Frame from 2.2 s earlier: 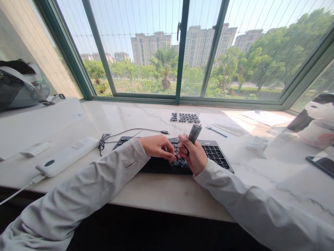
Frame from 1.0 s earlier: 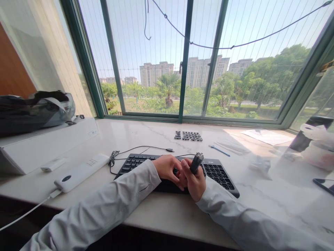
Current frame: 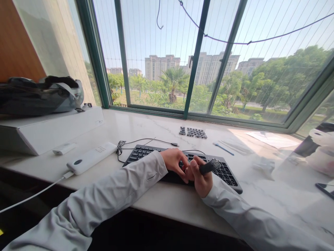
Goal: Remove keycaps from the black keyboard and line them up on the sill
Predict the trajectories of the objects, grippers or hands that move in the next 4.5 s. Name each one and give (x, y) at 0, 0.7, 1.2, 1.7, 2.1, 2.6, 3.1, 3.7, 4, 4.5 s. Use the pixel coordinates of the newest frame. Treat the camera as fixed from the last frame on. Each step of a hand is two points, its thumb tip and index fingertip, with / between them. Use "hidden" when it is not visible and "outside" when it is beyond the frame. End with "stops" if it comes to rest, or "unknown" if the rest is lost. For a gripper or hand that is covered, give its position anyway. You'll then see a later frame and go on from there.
dark keycap prying tool: (207, 168) (215, 152) (226, 143) (202, 147) (201, 147) (196, 146) (202, 141) stops
black keycap: hidden (190, 169) (189, 157) (187, 149) (189, 147) (185, 144) (177, 133) (176, 134) (177, 134) (179, 134)
left hand: (188, 183)/(190, 175) (192, 178)/(190, 169) (194, 163)/(189, 156) (191, 151)/(186, 149) (191, 150)/(188, 146) (187, 148)/(185, 143) (178, 136)/(177, 133) (177, 136)/(176, 134) (178, 136)/(177, 134) (181, 134)/(178, 132)
right hand: (191, 161)/(194, 173) (204, 144)/(205, 158) (215, 134)/(217, 147) (190, 152)/(189, 150) (192, 149)/(191, 148) (196, 148)/(195, 147) (206, 144)/(206, 144) stops

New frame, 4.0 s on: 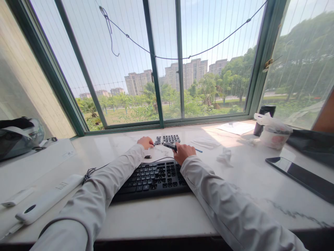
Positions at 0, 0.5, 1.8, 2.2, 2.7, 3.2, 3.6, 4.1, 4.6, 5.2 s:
dark keycap prying tool: (171, 146) (171, 146) (174, 148) (173, 149) (172, 149) (170, 149) (166, 153) (164, 156) stops
black keycap: hidden hidden (148, 166) (149, 165) (149, 165) (141, 149) hidden hidden hidden hidden
left hand: (154, 147)/(153, 145) (154, 144)/(152, 143) (147, 167)/(150, 165) (147, 166)/(149, 166) (148, 166)/(150, 166) (140, 151)/(141, 150) (146, 139)/(146, 139) (151, 137)/(150, 135) unknown
right hand: (174, 150)/(177, 149) (173, 149)/(176, 149) (170, 150)/(172, 153) (169, 150)/(171, 152) (169, 150)/(170, 152) (169, 151)/(170, 153) (167, 155)/(170, 156) (167, 157)/(169, 158) stops

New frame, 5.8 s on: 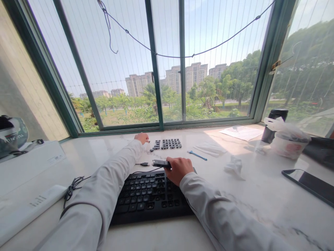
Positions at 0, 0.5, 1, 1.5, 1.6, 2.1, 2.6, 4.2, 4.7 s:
dark keycap prying tool: (163, 164) (173, 153) (182, 151) (167, 149) (166, 148) (167, 153) (163, 155) hidden hidden
left hand: (149, 141)/(148, 139) (150, 149)/(149, 150) (155, 166)/(156, 167) (158, 165)/(158, 169) (156, 164)/(157, 168) (155, 168)/(153, 174) (153, 169)/(150, 175) (153, 176)/(155, 173) (153, 176)/(153, 174)
right hand: (167, 166)/(169, 167) (166, 154)/(172, 162) (174, 146)/(176, 155) (160, 144)/(163, 149) (160, 142)/(163, 147) (159, 143)/(162, 151) (153, 147)/(158, 154) unknown

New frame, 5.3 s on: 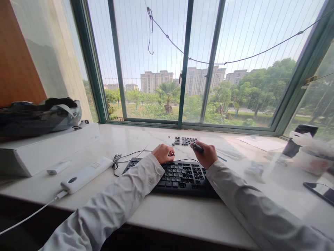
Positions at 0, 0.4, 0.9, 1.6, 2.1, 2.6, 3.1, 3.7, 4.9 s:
dark keycap prying tool: (198, 148) (191, 159) (188, 160) stops
black keycap: (172, 153) (165, 146) (169, 133) hidden hidden hidden (166, 135) stops
left hand: (174, 157)/(175, 155) (168, 150)/(167, 149) (171, 134)/(170, 135) (172, 137)/(171, 135) (171, 135)/(170, 134) (171, 136)/(169, 135) (167, 137)/(166, 135) stops
right hand: (192, 146)/(195, 152) (193, 158)/(194, 160) (191, 159)/(191, 161) stops

